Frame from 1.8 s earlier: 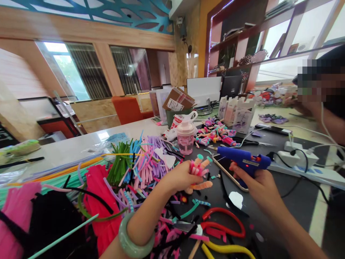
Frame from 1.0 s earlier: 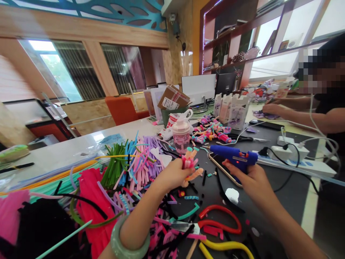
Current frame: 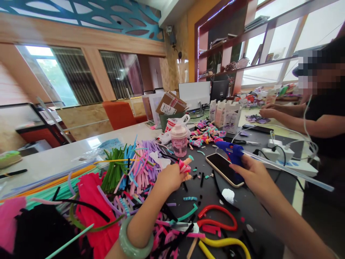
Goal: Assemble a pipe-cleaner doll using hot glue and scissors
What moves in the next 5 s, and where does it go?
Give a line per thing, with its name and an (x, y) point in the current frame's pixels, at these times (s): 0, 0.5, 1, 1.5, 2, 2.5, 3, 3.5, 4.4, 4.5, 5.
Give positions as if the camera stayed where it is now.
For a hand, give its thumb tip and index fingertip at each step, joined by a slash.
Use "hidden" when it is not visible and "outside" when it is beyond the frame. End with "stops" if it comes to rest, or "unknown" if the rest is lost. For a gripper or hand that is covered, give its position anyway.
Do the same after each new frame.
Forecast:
blue hot glue gun: (232, 151) (221, 134) (214, 129) (211, 131) stops
right hand: (229, 163)/(226, 155) (227, 145)/(222, 134) (219, 137)/(216, 128) (219, 139)/(215, 134) (219, 141)/(215, 136) (220, 142)/(215, 136) stops

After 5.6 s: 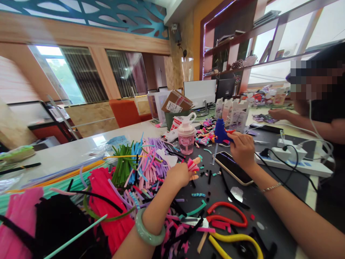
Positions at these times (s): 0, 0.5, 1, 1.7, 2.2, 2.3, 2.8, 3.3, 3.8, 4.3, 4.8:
blue hot glue gun: (220, 131) (220, 131) (224, 131) (219, 142) (218, 145) (217, 146) (216, 147) (215, 148) (213, 148) (213, 150) (213, 152)
pipe-cleaner doll with pink skirt: (192, 165) (192, 165) (188, 157) (187, 155) (181, 152) (180, 152) (179, 149) (178, 148) stops
left hand: (193, 173)/(187, 172) (193, 173)/(187, 172) (191, 162)/(189, 166) (191, 161)/(187, 166) (176, 159)/(173, 159) (173, 157)/(171, 157) (168, 154)/(169, 150) (166, 151)/(169, 148) (166, 149)/(169, 147) (166, 149)/(169, 147) (163, 150)/(167, 148)
right hand: (230, 139)/(225, 136) (230, 140)/(225, 136) (227, 141)/(229, 134) (221, 156)/(219, 146) (221, 158)/(217, 149) (221, 159)/(217, 150) (221, 160)/(219, 150) (220, 161)/(216, 150) (220, 161)/(215, 149) (219, 162)/(214, 151) (219, 165)/(214, 155)

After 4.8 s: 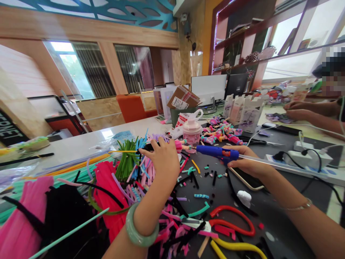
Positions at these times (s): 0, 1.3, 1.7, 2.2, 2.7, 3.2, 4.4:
pipe-cleaner doll with pink skirt: (179, 146) (179, 144) (178, 145) (178, 146) (178, 147) (179, 147) (189, 153)
left hand: (167, 148)/(170, 145) (170, 142)/(173, 142) (169, 143)/(173, 142) (168, 144)/(172, 144) (167, 147)/(171, 147) (169, 151)/(172, 150) (194, 161)/(187, 152)
right hand: (227, 167)/(221, 155) (226, 159)/(217, 152) (226, 160)/(218, 152) (227, 162)/(220, 156) (226, 167)/(219, 157) (225, 167)/(219, 156) (228, 164)/(225, 152)

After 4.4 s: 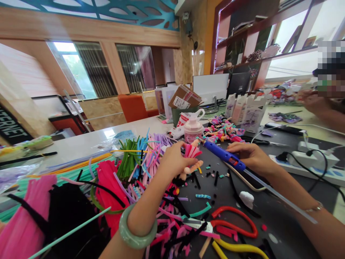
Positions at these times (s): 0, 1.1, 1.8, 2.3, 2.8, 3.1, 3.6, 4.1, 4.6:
blue hot glue gun: (224, 155) (237, 142) (230, 151) (228, 149) (225, 153) (224, 154) (228, 152) (232, 152) (233, 151)
pipe-cleaner doll with pink skirt: (190, 153) (184, 146) (181, 142) (176, 143) (177, 145) (178, 146) stops
left hand: (196, 161)/(188, 152) (183, 153)/(179, 148) (172, 141)/(174, 138) (169, 138)/(179, 135) (174, 139)/(181, 138) (177, 140)/(183, 137) (177, 141)/(185, 137) (176, 140)/(185, 136) (177, 143)/(184, 138)
right hand: (231, 164)/(227, 153) (239, 156)/(229, 150) (232, 164)/(226, 155) (237, 159)/(226, 160) (234, 163)/(222, 164) (232, 164)/(221, 164) (236, 163)/(228, 162) (239, 164)/(230, 161) (240, 163)/(230, 160)

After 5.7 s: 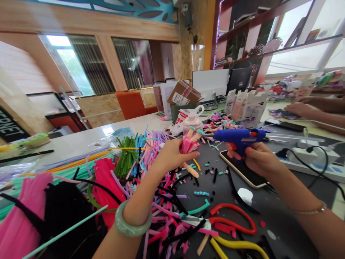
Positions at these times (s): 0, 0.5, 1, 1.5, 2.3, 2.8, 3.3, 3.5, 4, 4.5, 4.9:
blue hot glue gun: (239, 137) (238, 138) (238, 137) (243, 137) (242, 138) (242, 135) (230, 136) (215, 148) (213, 151) stops
pipe-cleaner doll with pink skirt: (188, 146) (188, 147) (189, 147) (193, 151) (194, 162) (195, 164) (185, 152) (179, 148) (182, 146) (180, 144) (185, 145)
left hand: (201, 153)/(183, 156) (201, 153)/(183, 156) (202, 154)/(185, 157) (207, 159)/(194, 162) (207, 157)/(210, 169) (205, 157)/(209, 170) (192, 137)/(193, 149) (186, 132)/(186, 145) (194, 142)/(188, 152) (193, 144)/(182, 151) (196, 147)/(184, 148)
right hand: (246, 149)/(233, 148) (243, 150)/(234, 147) (243, 150)/(233, 146) (246, 150)/(235, 145) (246, 151)/(236, 148) (244, 143)/(237, 143) (225, 143)/(225, 142) (213, 153)/(212, 153) (212, 156)/(211, 154) (220, 169)/(219, 158) (203, 195)/(200, 193)

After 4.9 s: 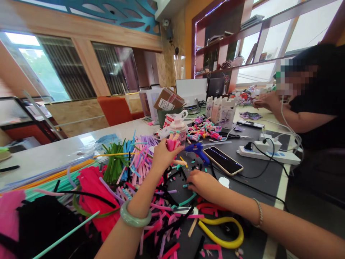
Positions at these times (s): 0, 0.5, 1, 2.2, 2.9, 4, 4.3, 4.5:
pipe-cleaner doll with pink skirt: (172, 145) (172, 143) (179, 150) (180, 153) (182, 156) (185, 161) stops
short teal striped pipe-cleaner piece: (187, 186) (188, 136) (185, 140) stops
left hand: (182, 146)/(172, 148) (176, 139)/(171, 137) (187, 148)/(180, 150) (192, 151)/(181, 154) (185, 145)/(184, 154) stops
right hand: (190, 188)/(188, 187) (188, 140)/(191, 141) (189, 144)/(189, 143) (189, 147)/(190, 148) (188, 149)/(191, 150) (191, 145)/(191, 143) (191, 148)/(192, 145) (190, 148)/(193, 145)

